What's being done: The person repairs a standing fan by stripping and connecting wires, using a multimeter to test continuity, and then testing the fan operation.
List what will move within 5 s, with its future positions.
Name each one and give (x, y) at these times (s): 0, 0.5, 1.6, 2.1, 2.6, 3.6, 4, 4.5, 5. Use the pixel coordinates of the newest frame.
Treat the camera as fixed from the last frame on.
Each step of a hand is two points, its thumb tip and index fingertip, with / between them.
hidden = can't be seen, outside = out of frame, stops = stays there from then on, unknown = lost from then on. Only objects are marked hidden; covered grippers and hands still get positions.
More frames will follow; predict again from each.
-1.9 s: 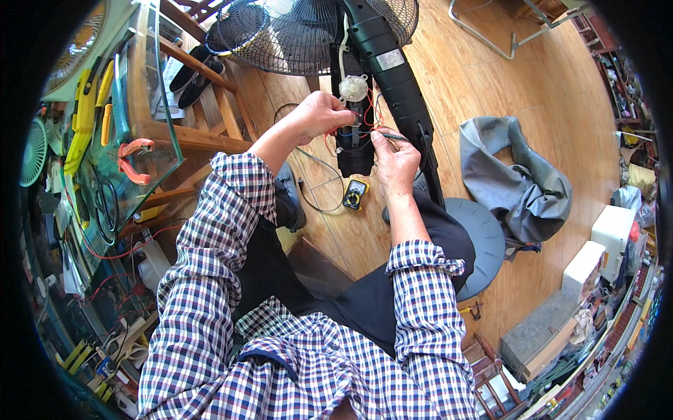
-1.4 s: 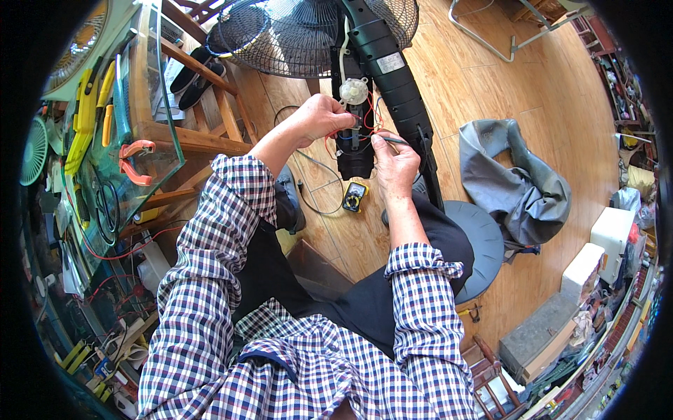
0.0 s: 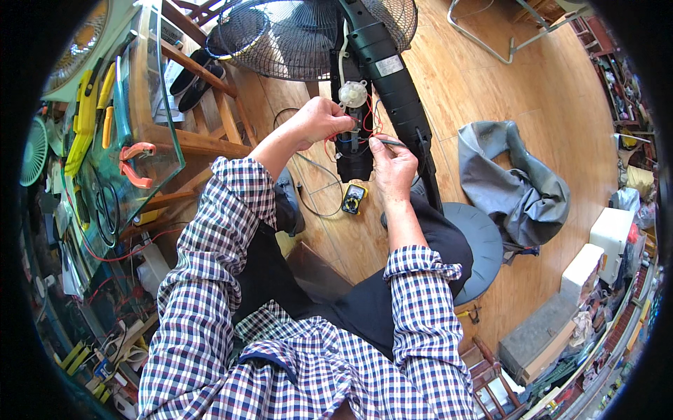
black multimeter probe: (391, 143) (400, 144) (406, 137) stops
right hand: (372, 138)/(375, 138) (386, 138)/(388, 137) (389, 129)/(391, 129) stops

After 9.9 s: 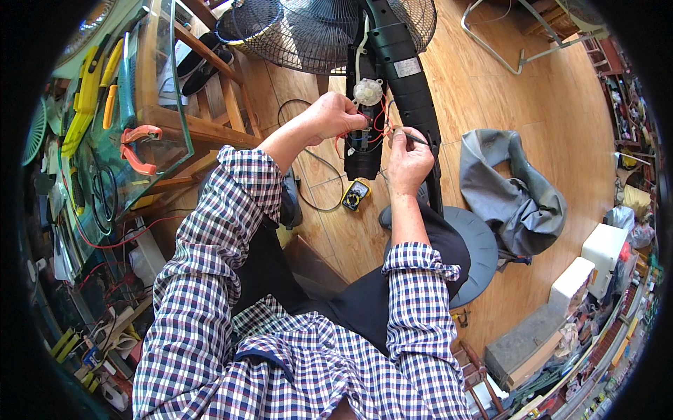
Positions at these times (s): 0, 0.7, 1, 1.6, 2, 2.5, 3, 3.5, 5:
yellow and black multimeter: (355, 194) (355, 194) (355, 194) (355, 194) (355, 194) (355, 194) (355, 194) (341, 200) hidden
black multimeter probe: (414, 138) (417, 140) (415, 150) (404, 160) (366, 188) (332, 220) hidden hidden (318, 216)
red multimeter probe: (356, 110) (354, 111) (353, 113) (325, 164) (332, 189) (324, 197) (309, 168) (283, 131) (301, 214)
left hand: (366, 123)/(351, 128) (361, 123)/(347, 130) (357, 122)/(345, 129) (324, 125)/(325, 138) (341, 194)/(340, 202) (333, 199)/(339, 204) (318, 173)/(323, 180) (296, 136)/(301, 146) (313, 221)/(323, 220)
right hand: (400, 129)/(398, 130) (405, 132)/(402, 133) (404, 144)/(402, 144) (392, 161)/(390, 166) (362, 201)/(367, 199) (334, 232)/(337, 223) (342, 228)/(345, 222) (343, 221)/(345, 216) (318, 230)/(313, 244)

